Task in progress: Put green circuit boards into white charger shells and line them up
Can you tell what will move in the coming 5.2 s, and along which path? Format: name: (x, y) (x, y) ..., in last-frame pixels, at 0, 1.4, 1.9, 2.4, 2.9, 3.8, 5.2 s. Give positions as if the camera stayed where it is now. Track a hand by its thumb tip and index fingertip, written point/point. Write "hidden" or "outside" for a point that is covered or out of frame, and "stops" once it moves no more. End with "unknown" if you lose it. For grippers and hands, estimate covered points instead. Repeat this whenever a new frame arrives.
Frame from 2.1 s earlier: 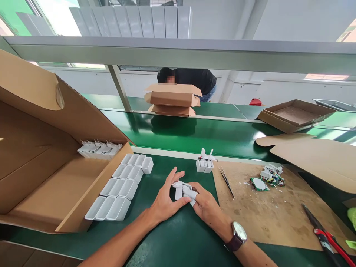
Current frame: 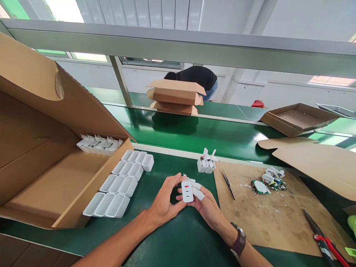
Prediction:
white charger shell with board and plug cap: (187, 191) (188, 184) (188, 187) (189, 188) (182, 184) (195, 163) (195, 163)
white charger shell: (148, 162) (148, 162) (148, 162) (148, 162) (148, 162) (148, 162) (176, 185)
green circuit board with plug cap: (260, 187) (260, 187) (260, 187) (260, 187) (260, 187) (260, 187) (195, 184)
left hand: (187, 198)/(181, 174) (191, 206)/(176, 168) (184, 194)/(183, 175) (186, 195)/(186, 176) (181, 191)/(180, 172) (175, 173)/(179, 160) (172, 189)/(179, 174)
right hand: (192, 186)/(183, 181) (193, 189)/(187, 183) (192, 185)/(185, 182) (190, 185)/(184, 181) (194, 184)/(190, 181) (215, 177)/(219, 161) (188, 182)/(189, 174)

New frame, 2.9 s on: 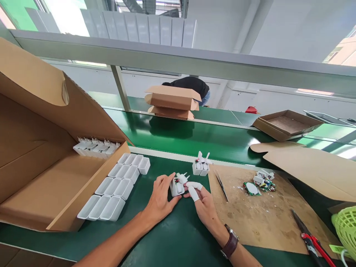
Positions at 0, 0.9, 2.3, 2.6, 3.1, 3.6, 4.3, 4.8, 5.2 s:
white charger shell with board and plug cap: (177, 186) (190, 166) stops
white charger shell: (144, 165) (144, 165) (171, 187) (170, 186) (173, 179) (171, 179) (168, 184) (173, 191) (172, 188)
green circuit board with plug cap: (251, 189) (251, 189) (190, 186) (190, 185) (188, 184) (185, 185) (181, 186) (185, 186) (187, 190)
left hand: (177, 193)/(175, 175) (171, 175)/(175, 162) (167, 191)/(174, 176) (168, 191)/(171, 170) (172, 190)/(170, 166) (171, 189)/(168, 165) (171, 186)/(165, 170) (175, 201)/(175, 177) (175, 196)/(174, 175)
right hand: (188, 186)/(185, 183) (209, 179)/(212, 163) (183, 184)/(184, 176) (192, 193)/(188, 175) (191, 191)/(185, 178) (190, 192)/(187, 179) (192, 196)/(189, 190) (191, 192)/(187, 178) (192, 198)/(189, 179)

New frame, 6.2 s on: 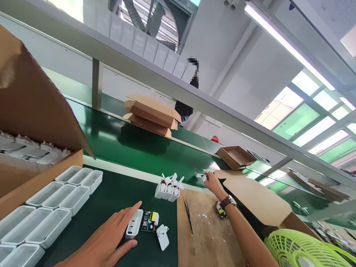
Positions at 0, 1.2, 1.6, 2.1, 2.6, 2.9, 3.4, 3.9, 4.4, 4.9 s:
white charger shell: (134, 223) (135, 221) (137, 223) (138, 225) (138, 224) (141, 229) (143, 229) (147, 226) (147, 226) (151, 227)
green circuit board with plug cap: (151, 222) (150, 222) (151, 225) (149, 227) (149, 226) (149, 231) (142, 227) (146, 224) (145, 225) (148, 226)
green circuit board with plug cap: (204, 177) (214, 213) stops
left hand: (131, 233)/(139, 203) (133, 237)/(140, 200) (136, 232)/(143, 200) (133, 231)/(146, 207) (133, 231)/(145, 205) (136, 238)/(147, 207) (141, 236)/(144, 201) (144, 239)/(141, 200) (140, 230)/(142, 200) (140, 230)/(143, 201)
right hand: (200, 175)/(201, 171) (160, 229)/(157, 209) (160, 238)/(163, 220) (159, 241)/(161, 221) (158, 238)/(161, 218) (154, 242)/(156, 219) (154, 235)/(146, 223) (156, 234)/(146, 225) (152, 236)/(147, 222) (150, 236)/(152, 217)

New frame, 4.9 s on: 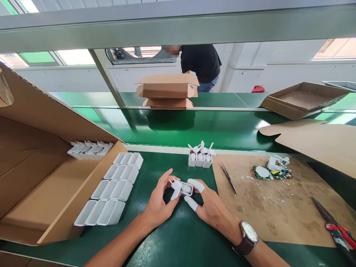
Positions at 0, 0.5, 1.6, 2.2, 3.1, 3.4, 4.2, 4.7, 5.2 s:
white charger shell: (186, 189) (185, 189) (187, 192) (182, 183) (185, 160) stops
green circuit board with plug cap: (184, 188) (183, 188) (187, 185) (191, 177) (185, 153) stops
green circuit board with plug cap: (263, 173) (263, 173) (263, 173) (263, 173) (263, 173) (263, 173) (260, 170) (258, 169) (213, 187)
white charger shell: (136, 160) (136, 160) (136, 160) (136, 160) (136, 160) (136, 160) (174, 194) (175, 190) (174, 188)
left hand: (178, 191)/(172, 170) (177, 191)/(173, 169) (185, 204)/(178, 179) (179, 194)/(171, 171) (184, 171)/(180, 154) (149, 171)/(150, 158) (167, 183)/(175, 187) (176, 203)/(182, 187) (174, 196)/(180, 184)
right hand: (188, 195)/(185, 181) (190, 196)/(181, 187) (187, 192)/(179, 187) (190, 188)/(183, 178) (191, 203)/(181, 194) (189, 206)/(179, 199) (259, 181)/(242, 167) (269, 176)/(259, 172) (216, 177)/(203, 172)

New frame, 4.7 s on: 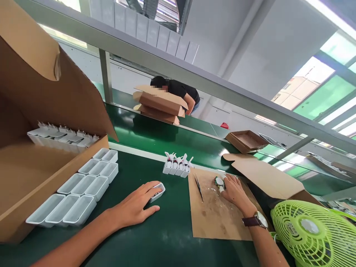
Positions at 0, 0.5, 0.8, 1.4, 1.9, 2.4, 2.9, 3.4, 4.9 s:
green circuit board with plug cap: (220, 183) (188, 193) (167, 197) (172, 184) (166, 190) stops
white charger shell: (157, 192) (155, 190) (154, 187) (159, 184) (160, 185) (163, 186) stops
left hand: (154, 205)/(163, 190) (154, 198)/(162, 188) (154, 198)/(161, 184) (155, 198)/(159, 174) (152, 193)/(160, 174) (154, 193)/(162, 175) stops
right hand: (226, 189)/(220, 185) (193, 183)/(183, 179) (172, 190)/(170, 180) (177, 191)/(179, 177) (173, 198)/(175, 182) (174, 198)/(173, 183) (175, 198)/(174, 181) (176, 200)/(171, 183) (179, 199)/(173, 184)

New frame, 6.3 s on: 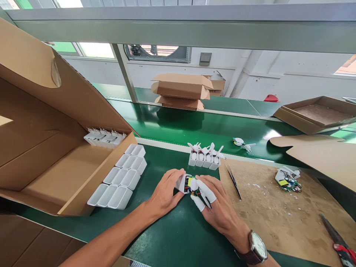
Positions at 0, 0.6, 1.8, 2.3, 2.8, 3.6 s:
green circuit board with plug cap: (191, 185) (191, 186) (188, 186) (188, 187) (191, 185) (184, 182)
white charger shell: (182, 183) (183, 184) (189, 188) (189, 188) (192, 188) (185, 186)
green circuit board with plug cap: (240, 143) (240, 143) (240, 143) (240, 143) (230, 142) (264, 183)
right hand: (202, 194)/(197, 179) (201, 195)/(196, 179) (198, 195)/(186, 189) (226, 142)/(222, 137) (235, 143)/(238, 139) (190, 194)/(182, 185)

